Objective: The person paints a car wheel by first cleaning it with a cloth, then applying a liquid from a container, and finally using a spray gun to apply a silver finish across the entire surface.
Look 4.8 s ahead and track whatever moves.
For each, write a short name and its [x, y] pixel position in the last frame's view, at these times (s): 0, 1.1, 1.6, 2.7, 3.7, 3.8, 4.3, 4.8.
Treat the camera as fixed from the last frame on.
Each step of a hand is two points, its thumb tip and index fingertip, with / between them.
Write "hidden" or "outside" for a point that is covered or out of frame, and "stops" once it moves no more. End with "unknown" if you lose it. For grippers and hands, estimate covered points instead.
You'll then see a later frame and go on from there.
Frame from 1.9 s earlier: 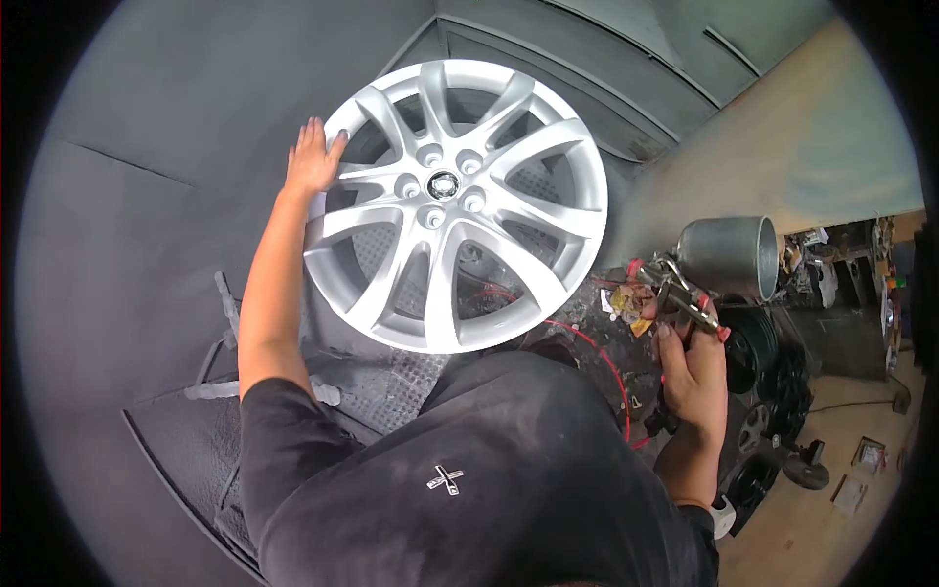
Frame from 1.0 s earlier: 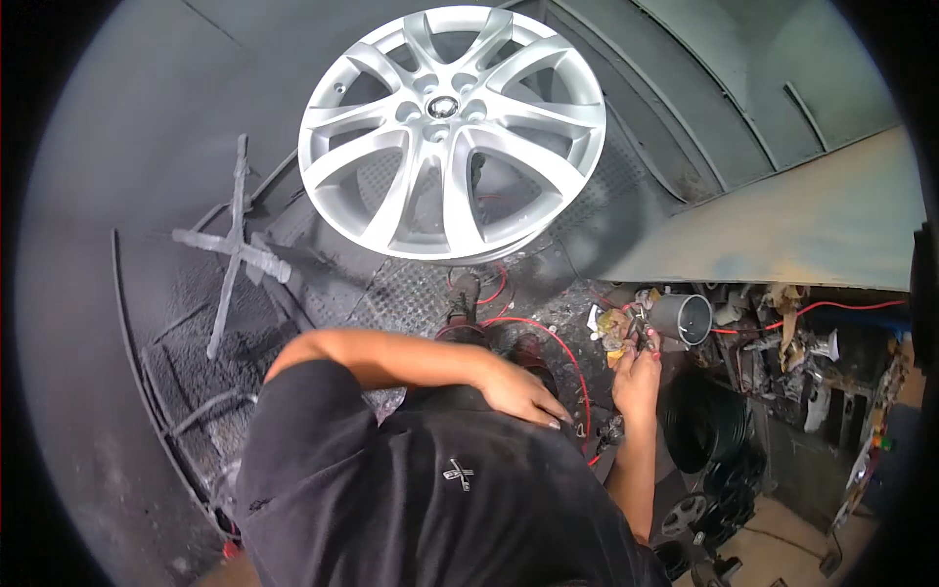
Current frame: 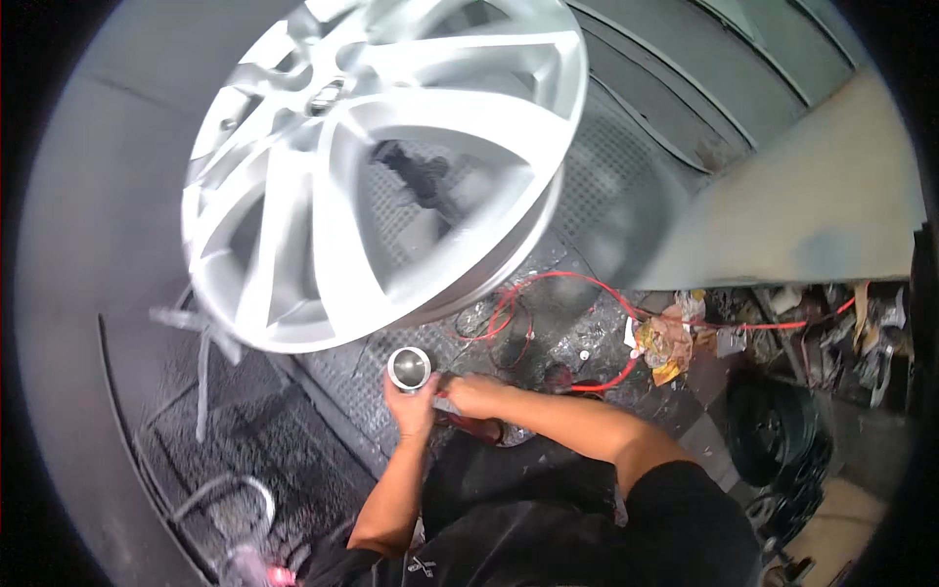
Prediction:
silver alloy car wheel: [374, 154] [374, 154] [265, 219] [441, 255] [405, 242] [413, 253] [425, 250] [430, 255]
metal spray gun with paint cup: [423, 382] [369, 284] [407, 246] [431, 242] [439, 238] [435, 238] [446, 236] [447, 236]
left hand: [436, 375]/[407, 360] [343, 280]/[318, 260] [268, 277]/[259, 265] [416, 395]/[367, 341] [395, 388]/[356, 330] [419, 413]/[384, 359] [427, 422]/[395, 374] [417, 406]/[380, 358]
right hand: [460, 402]/[456, 398] [392, 307]/[379, 289] [418, 269]/[408, 258] [436, 267]/[421, 260] [439, 258]/[430, 245] [439, 257]/[426, 247] [445, 257]/[436, 244] [448, 257]/[437, 249]

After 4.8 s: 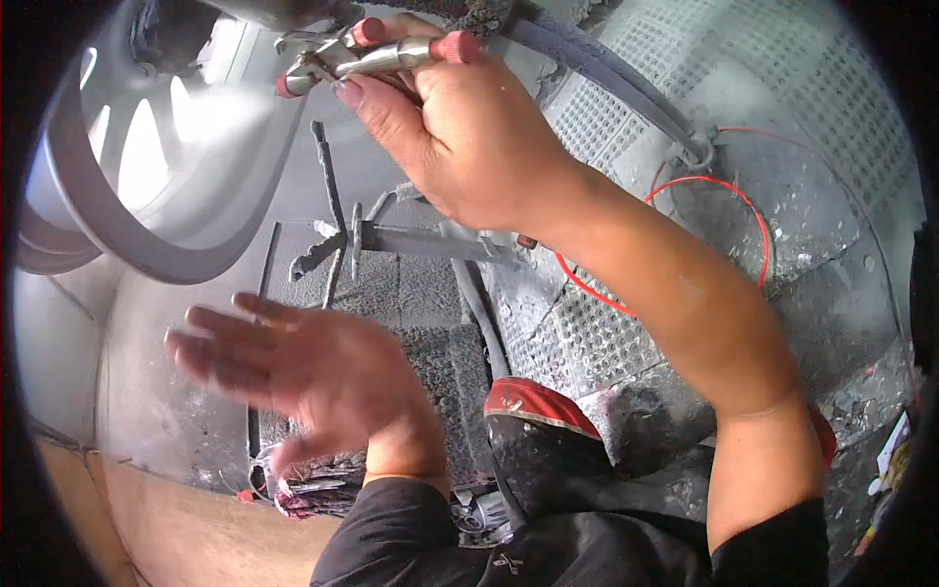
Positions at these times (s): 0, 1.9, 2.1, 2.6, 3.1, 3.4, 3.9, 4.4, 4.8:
silver alloy car wheel: [147, 129] [143, 126] [141, 138] [145, 136] [153, 142] [165, 129] [178, 126] [170, 130] [161, 139]
metal spray gun with paint cup: [332, 50] [357, 99] [338, 114] [335, 118] [336, 118] [364, 90] [373, 61] [359, 66] [354, 67]
left hand: [250, 442]/[192, 328] [240, 410]/[207, 293] [232, 301]/[233, 242] [242, 308]/[237, 244] [241, 317]/[235, 259] [263, 453]/[202, 338] [269, 467]/[193, 359] [257, 468]/[183, 358] [259, 416]/[211, 320]
right hand: [348, 104]/[355, 93] [375, 150]/[379, 131] [364, 154]/[379, 143] [359, 162]/[363, 138] [361, 160]/[368, 142] [384, 137]/[378, 112] [382, 113]/[388, 109] [370, 119]/[372, 106] [370, 115]/[367, 114]

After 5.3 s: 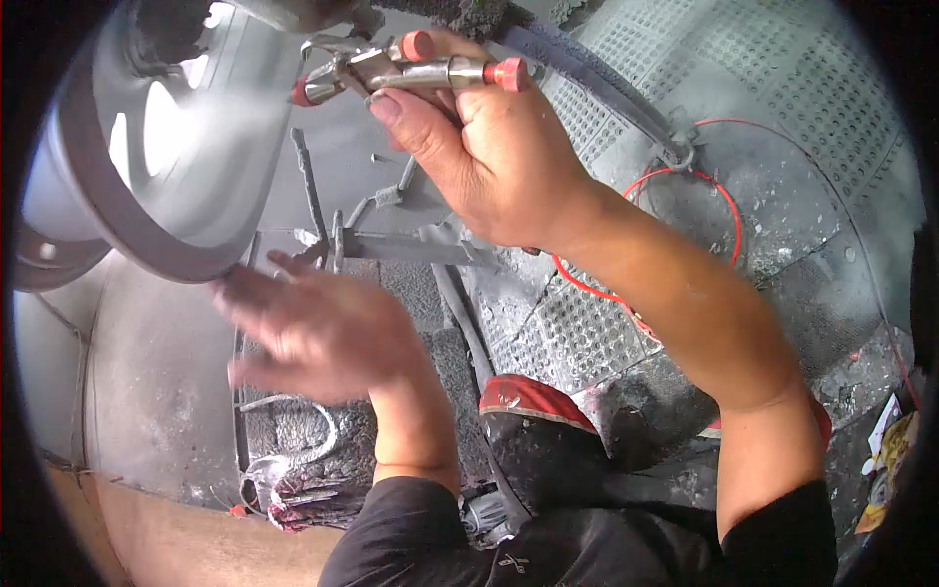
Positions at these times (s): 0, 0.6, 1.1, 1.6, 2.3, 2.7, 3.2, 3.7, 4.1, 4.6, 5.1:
silver alloy car wheel: [147, 132] [154, 135] [153, 139] [148, 137] [145, 122] [143, 126] [141, 135] [143, 139] [141, 150] [234, 76] [255, 24]
metal spray gun with paint cup: [361, 56] [362, 108] [367, 98] [362, 58] [370, 54] [360, 72] [356, 70] [350, 70] [348, 122] [443, 44] hidden
left hand: [243, 392]/[210, 286] [250, 486]/[172, 339] [241, 461]/[183, 332] [236, 387]/[200, 290] [251, 484]/[173, 355] [236, 381]/[206, 283] [254, 382]/[221, 278] [255, 364]/[223, 273] [272, 421]/[199, 304] [243, 300]/[202, 282] unknown
right hand: [377, 115]/[388, 114] [388, 159]/[389, 144] [392, 146]/[390, 123] [380, 116]/[384, 111] [385, 109]/[382, 80] [381, 126]/[380, 92] [375, 121]/[373, 98] [377, 114]/[379, 110] [376, 169]/[387, 171] [455, 122]/[437, 105] unknown

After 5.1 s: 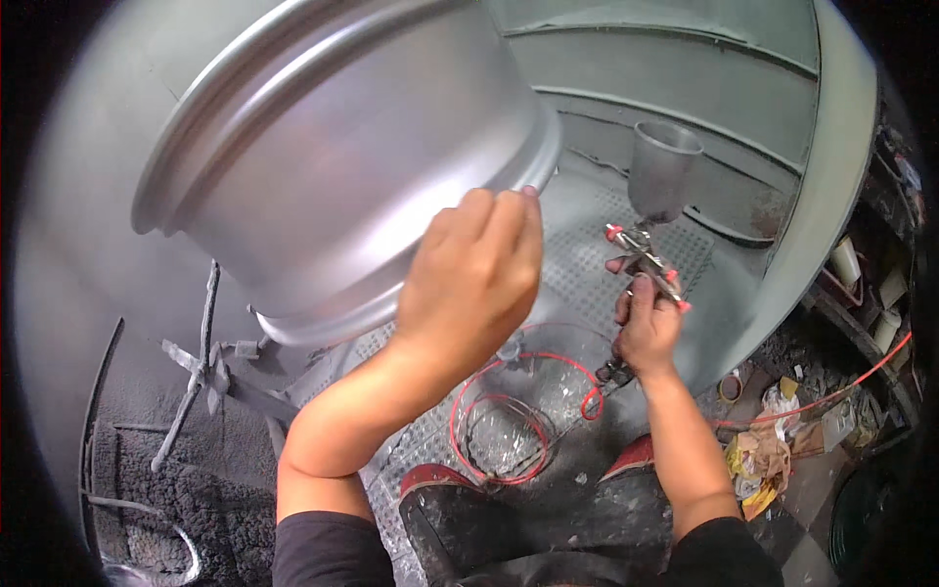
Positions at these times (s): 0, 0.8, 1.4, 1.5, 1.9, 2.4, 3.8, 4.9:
silver alloy car wheel: [345, 161] [280, 144] [279, 146] [288, 158] [361, 164] [373, 159] [292, 112] [292, 112]
metal spray gun with paint cup: [648, 242] [728, 26] outside outside outside outside outside outside
left hand: [508, 251]/[523, 202] [364, 340]/[376, 320] [365, 385]/[338, 363] [366, 369]/[337, 352] [284, 309]/[278, 299] [250, 247]/[292, 245] [285, 557]/[291, 541] unknown
right hand: [638, 274]/[623, 261] [770, 69]/[708, 59] [731, 24]/[696, 41] [724, 19]/[691, 41] [715, 18]/[688, 50] [699, 13]/[677, 36] unknown

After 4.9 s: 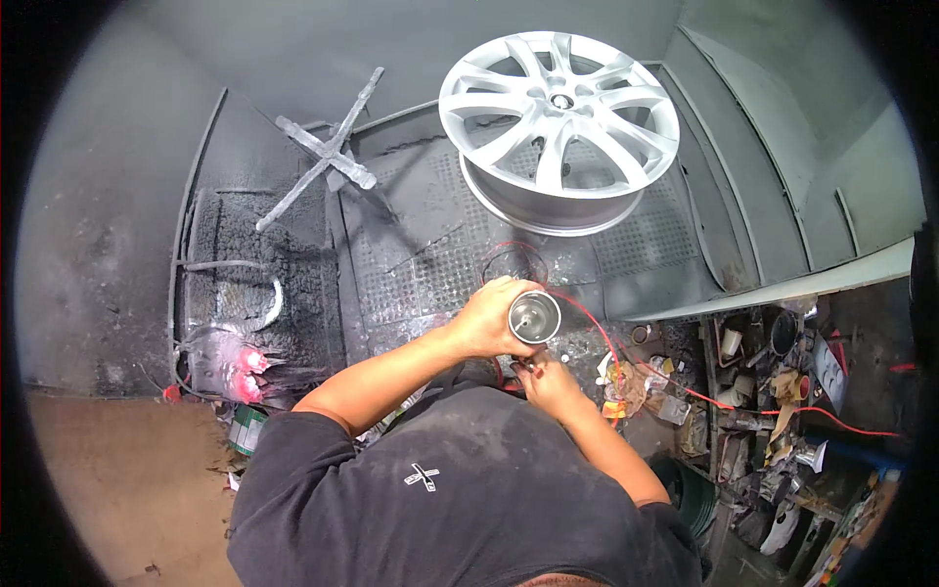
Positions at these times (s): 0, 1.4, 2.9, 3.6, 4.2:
silver alloy car wheel: [558, 125] [573, 148] [568, 141] [567, 144] [561, 150]
metal spray gun with paint cup: [533, 338] [605, 124] [699, 204] [702, 180] [617, 137]
left hand: [534, 347]/[541, 293] [457, 173]/[463, 174] [482, 207]/[491, 214] [470, 188]/[476, 193] [460, 150]/[465, 151]
right hand: [522, 371]/[523, 359] [573, 150]/[592, 125] [670, 215]/[682, 214] [677, 189]/[695, 187] [591, 154]/[610, 147]

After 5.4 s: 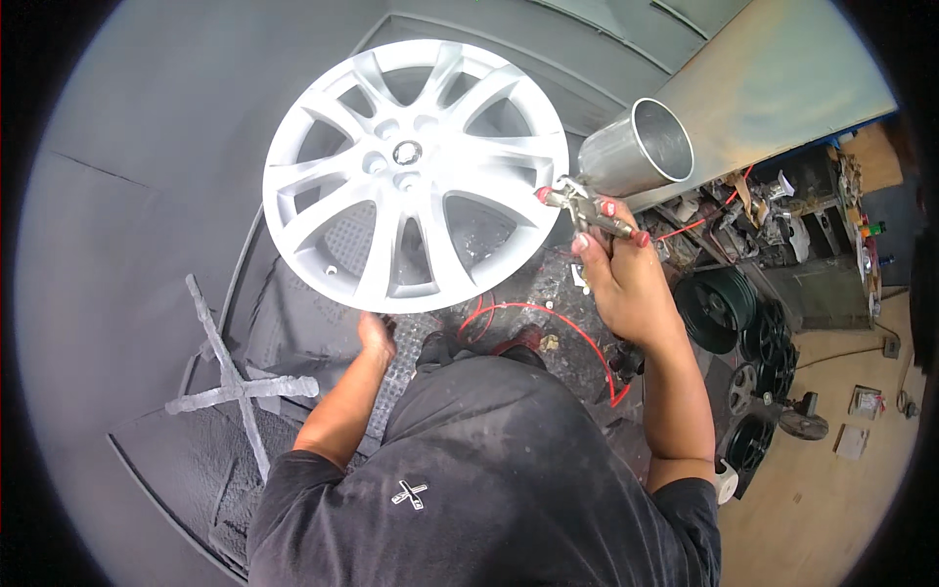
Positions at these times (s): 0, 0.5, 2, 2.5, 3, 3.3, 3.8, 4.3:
silver alloy car wheel: [414, 172] [409, 172] [376, 187] [372, 185] [360, 194] [353, 199] [338, 214] [331, 218]
metal spray gun with paint cup: [594, 198] [601, 176] [562, 178] [495, 192] [457, 197] [498, 205] [399, 266] [411, 336]
left hand: [370, 298]/[381, 296] [383, 300]/[388, 294] [343, 294]/[347, 290] [326, 290]/[338, 282] [332, 300]/[342, 295] [300, 286]/[307, 279] [323, 317]/[335, 314] [315, 324]/[326, 322]
right hand: [584, 241]/[586, 210] [586, 211]/[592, 188] [542, 208]/[553, 183] [484, 229]/[490, 201] [450, 229]/[454, 205] [479, 237]/[491, 210] [394, 294]/[399, 269] [412, 370]/[406, 342]

